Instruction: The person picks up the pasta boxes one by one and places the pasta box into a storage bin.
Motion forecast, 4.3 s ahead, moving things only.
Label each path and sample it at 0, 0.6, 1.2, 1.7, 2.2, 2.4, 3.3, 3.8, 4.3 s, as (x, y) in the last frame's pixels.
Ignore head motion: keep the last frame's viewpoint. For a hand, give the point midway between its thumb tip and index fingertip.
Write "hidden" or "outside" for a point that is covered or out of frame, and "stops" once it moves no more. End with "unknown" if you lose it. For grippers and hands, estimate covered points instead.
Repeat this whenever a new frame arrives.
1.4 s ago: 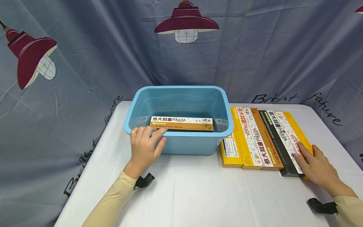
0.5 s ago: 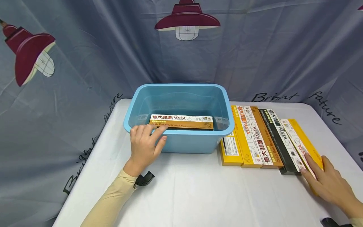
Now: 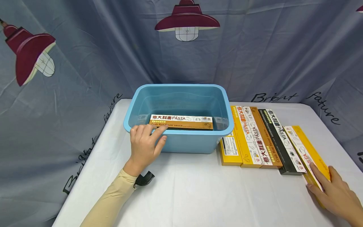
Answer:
yellow pasta box: (309, 157) (310, 158) (310, 159) (311, 158) (312, 154) (312, 149) (295, 115) (271, 98) (231, 94)
right hand: (316, 173) (320, 179) (320, 179) (322, 178) (324, 167) (327, 161) (311, 123) (287, 107) (250, 105)

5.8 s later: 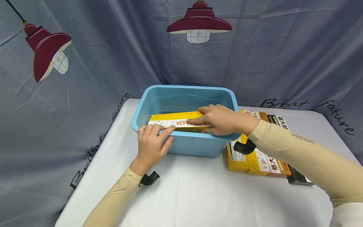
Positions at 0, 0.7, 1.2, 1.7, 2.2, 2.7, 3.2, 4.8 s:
yellow pasta box: (185, 122) (189, 124) (188, 125) (188, 125) (188, 129) stops
right hand: (199, 127) (196, 130) (195, 130) (196, 130) (198, 132) (205, 123) (254, 107) (292, 151)

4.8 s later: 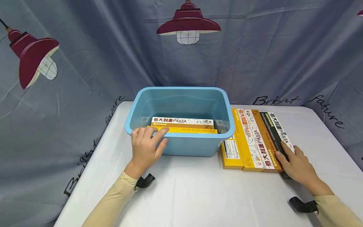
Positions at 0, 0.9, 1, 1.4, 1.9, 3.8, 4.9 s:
black pasta box: (282, 143) (289, 153) (290, 156) (294, 160) (297, 161) (300, 141) (261, 91)
right hand: (285, 147) (295, 159) (296, 163) (304, 170) (308, 173) (316, 152) (278, 100)

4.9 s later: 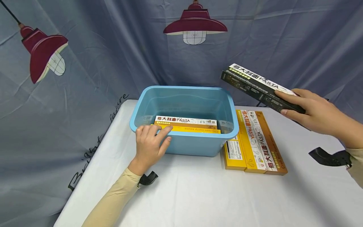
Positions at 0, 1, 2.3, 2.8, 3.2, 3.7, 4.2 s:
black pasta box: (266, 93) (191, 99) (185, 110) (185, 112) (185, 113) (187, 119) (187, 119)
right hand: (283, 102) (208, 103) (193, 114) (196, 116) (196, 116) (198, 115) (198, 113)

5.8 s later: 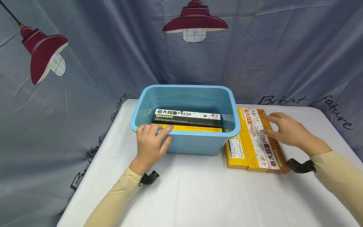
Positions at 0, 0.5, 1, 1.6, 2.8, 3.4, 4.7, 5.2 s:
orange-brown pasta box: (269, 139) (269, 139) (268, 138) (268, 138) (277, 144) (277, 144) (279, 142) (286, 126)
right hand: (267, 125) (270, 139) (269, 143) (267, 144) (285, 153) (283, 153) (289, 149) (298, 132)

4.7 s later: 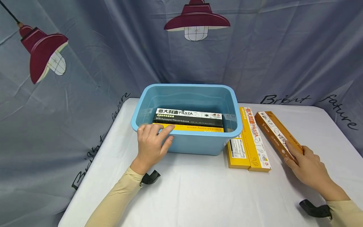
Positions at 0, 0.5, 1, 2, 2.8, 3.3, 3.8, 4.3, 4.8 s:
orange-brown pasta box: (282, 142) (289, 126) (282, 101) (220, 88) (190, 102) (186, 106) stops
right hand: (292, 149) (301, 132) (298, 107) (233, 93) (201, 106) (194, 111) (194, 111) (197, 111) (198, 112)

